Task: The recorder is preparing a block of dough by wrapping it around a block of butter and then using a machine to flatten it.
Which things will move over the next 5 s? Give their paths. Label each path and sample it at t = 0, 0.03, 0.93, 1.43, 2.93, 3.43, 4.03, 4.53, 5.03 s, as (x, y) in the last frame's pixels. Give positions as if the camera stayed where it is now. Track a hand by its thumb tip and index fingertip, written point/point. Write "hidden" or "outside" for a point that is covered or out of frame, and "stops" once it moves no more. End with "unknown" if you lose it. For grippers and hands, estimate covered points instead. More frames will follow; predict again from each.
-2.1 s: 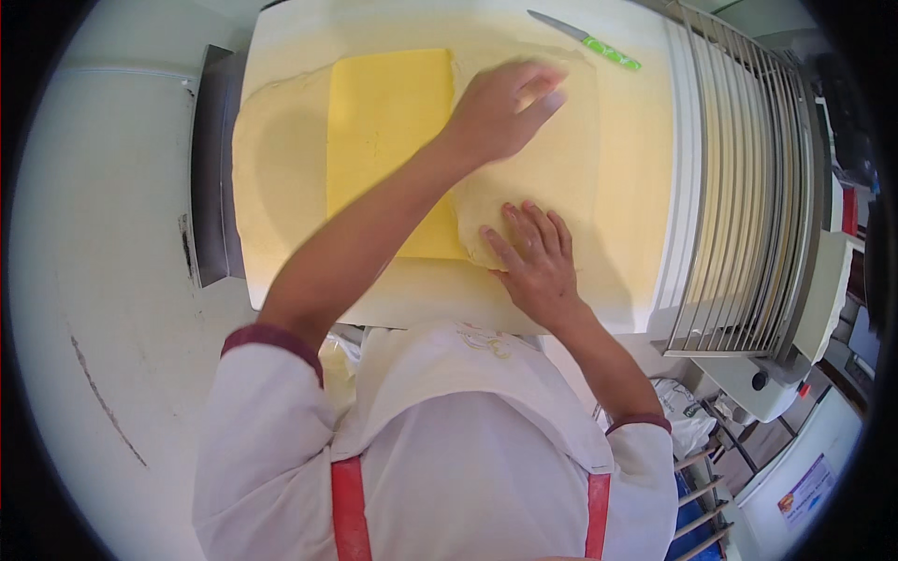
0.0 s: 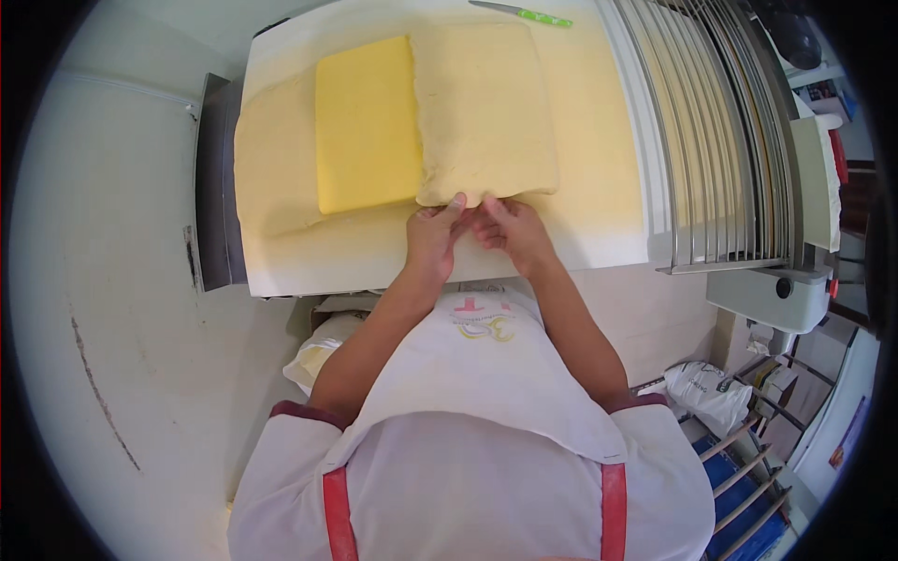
pale yellow dough: (449, 119) (452, 121) (455, 117) (451, 120) (268, 128) (407, 115) (420, 120) stops
left hand: (464, 195)/(466, 191) (463, 195)/(464, 192) (508, 195)/(509, 194) (521, 195)/(518, 189) (259, 171)/(242, 169) (381, 98)/(377, 84) (402, 44)/(399, 50) (391, 43)/(389, 52) (370, 50)/(367, 59)
right hand: (483, 202)/(481, 214) (487, 199)/(484, 210) (528, 188)/(521, 199) (544, 191)/(534, 203) (271, 57)/(261, 53) (421, 25)/(422, 21) (407, 38)/(425, 40) (403, 43)/(416, 46) (426, 12)/(430, 8)

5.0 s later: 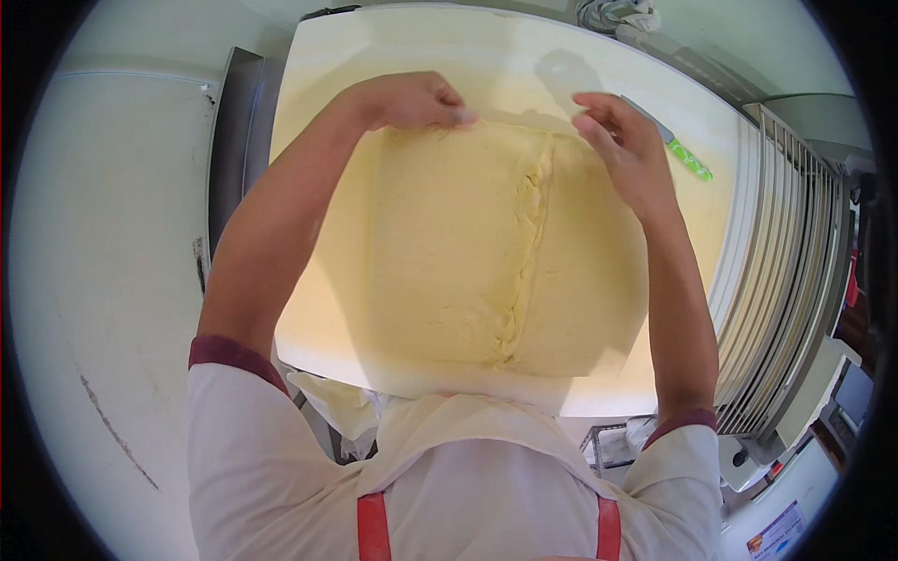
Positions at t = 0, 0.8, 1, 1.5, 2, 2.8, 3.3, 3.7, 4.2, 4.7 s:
pale yellow dough: (508, 250) (512, 244) (510, 243) (513, 242) (516, 244) (521, 255) (535, 271) (533, 283) (526, 281) (518, 283)
left hand: (470, 122)/(461, 128) (428, 119)/(428, 121) (421, 117)/(420, 120) (404, 118)/(402, 123) (414, 106)/(416, 107) (558, 130)/(551, 107) (567, 211)/(589, 167) (569, 263)/(594, 218) (484, 298)/(503, 254) (495, 355)/(507, 321)
right hand: (577, 121)/(578, 102) (571, 274)/(575, 246) (563, 279)/(569, 251) (554, 277)/(559, 253) (491, 311)/(532, 251) (476, 340)/(503, 294) (473, 356)/(485, 325) (466, 368)/(480, 343) (488, 362)/(500, 349) (500, 360)/(506, 346)

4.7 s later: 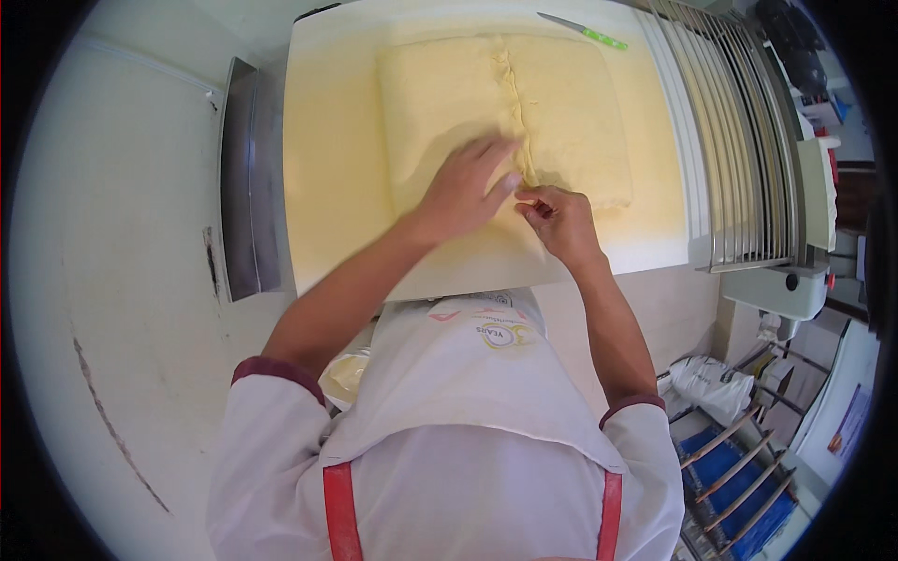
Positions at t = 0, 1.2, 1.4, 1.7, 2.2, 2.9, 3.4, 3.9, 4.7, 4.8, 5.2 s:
left hand: (514, 189)/(512, 156) (507, 204)/(509, 206) (497, 204)/(498, 207) (481, 202)/(486, 205) (469, 208)/(471, 209) (444, 208)/(449, 210) (426, 211)/(433, 219) (399, 212)/(408, 219) (519, 217)/(519, 173) (508, 208)/(510, 169) (502, 186)/(502, 152)
right hand: (522, 210)/(521, 192) (528, 199)/(532, 195) (518, 205)/(523, 203) (511, 208)/(517, 201) (490, 208)/(496, 200) (464, 212)/(468, 207) (458, 208)/(459, 209) (524, 204)/(511, 216) (537, 190)/(546, 178) (537, 181)/(544, 170) (528, 162)/(533, 152)

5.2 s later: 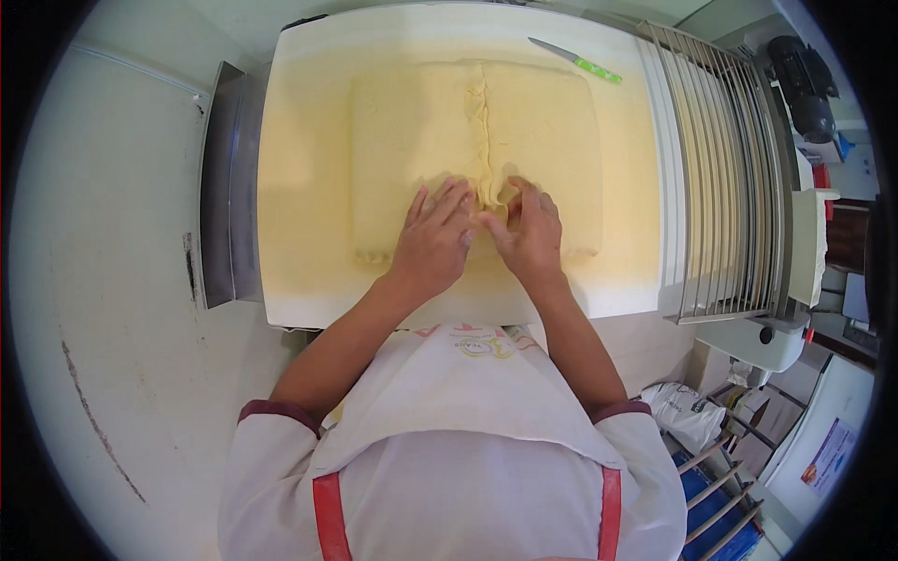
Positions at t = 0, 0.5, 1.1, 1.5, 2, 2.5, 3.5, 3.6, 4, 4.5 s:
knife with green handle: (577, 60) (577, 60) (577, 60) (577, 60) (577, 60) (577, 60) (604, 106) (605, 109) (599, 131) (606, 233)
left hand: (466, 228)/(470, 193) (357, 196)/(345, 171) (328, 204)/(306, 183) (328, 207)/(307, 185) unknown
right hand: (497, 204)/(503, 194) (488, 170)/(500, 170) (489, 138)/(498, 139) (488, 111)/(500, 108) (491, 82)/(501, 84) (484, 71)/(495, 71) (601, 112)/(603, 95) (598, 117)/(599, 101) (593, 131)/(591, 115) (601, 240)/(603, 219)

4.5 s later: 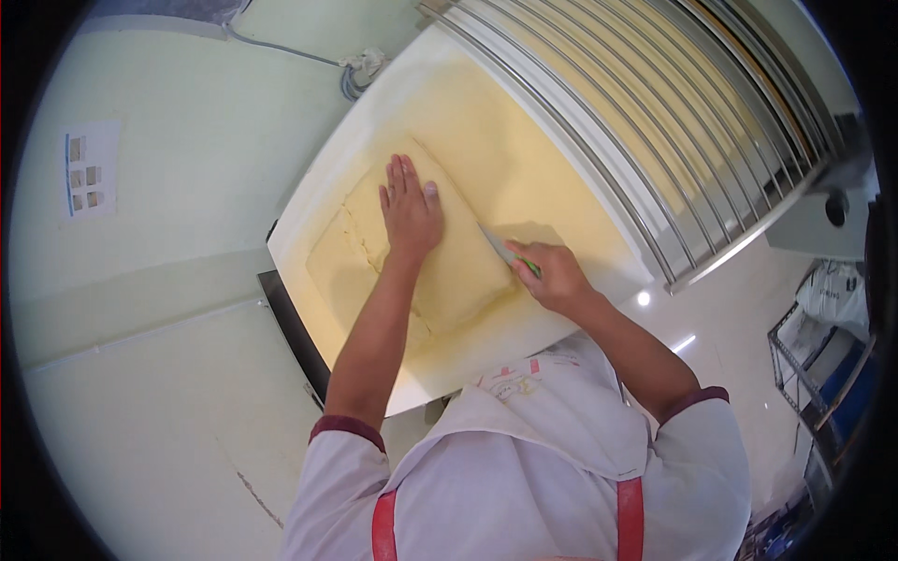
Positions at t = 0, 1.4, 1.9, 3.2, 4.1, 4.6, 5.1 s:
knife with green handle: (512, 257) (336, 288) (361, 336) hidden hidden hidden hidden
left hand: (429, 187)/(403, 158) (327, 265)/(325, 256) (355, 320)/(352, 309) (328, 309)/(325, 307) (348, 313)/(342, 303) (371, 338)/(352, 325) (369, 348)/(338, 336)
right hand: (518, 263)/(508, 241) (400, 342)/(409, 319) (402, 359)/(405, 339) (706, 194)/(706, 194) unknown

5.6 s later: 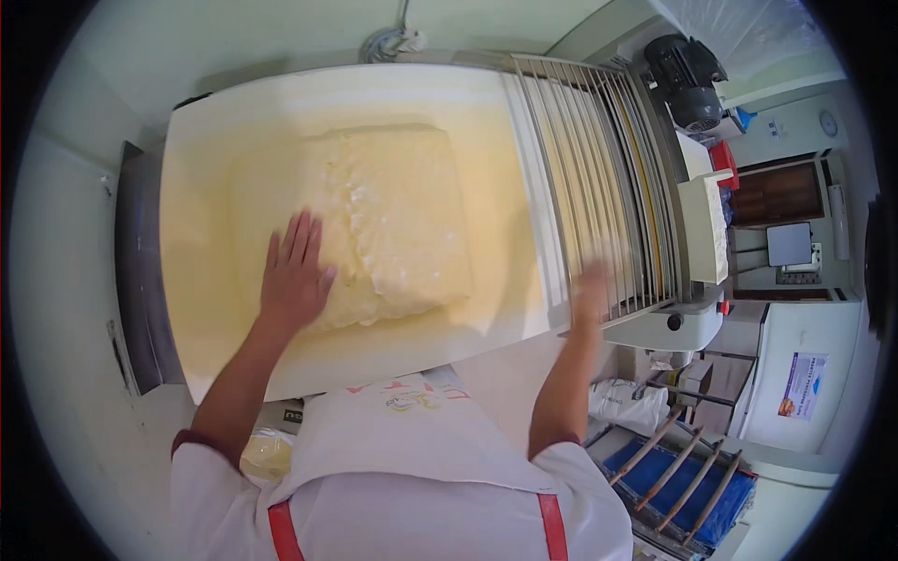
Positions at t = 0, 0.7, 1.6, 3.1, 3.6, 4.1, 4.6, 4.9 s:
pale yellow dough: (354, 227) (348, 239) (394, 193) (408, 201) (404, 210) (408, 211) (408, 206) (408, 203)
left hand: (328, 260)/(311, 213) (242, 171)/(243, 182) (380, 100)/(379, 84) (319, 132)/(315, 115) (340, 132)/(321, 111) (339, 132)/(323, 113) (327, 207)/(307, 195) (364, 270)/(344, 265)
right hand: (610, 287)/(609, 282) (471, 162)/(477, 152) (500, 185)/(447, 178) (318, 121)/(336, 79) unknown

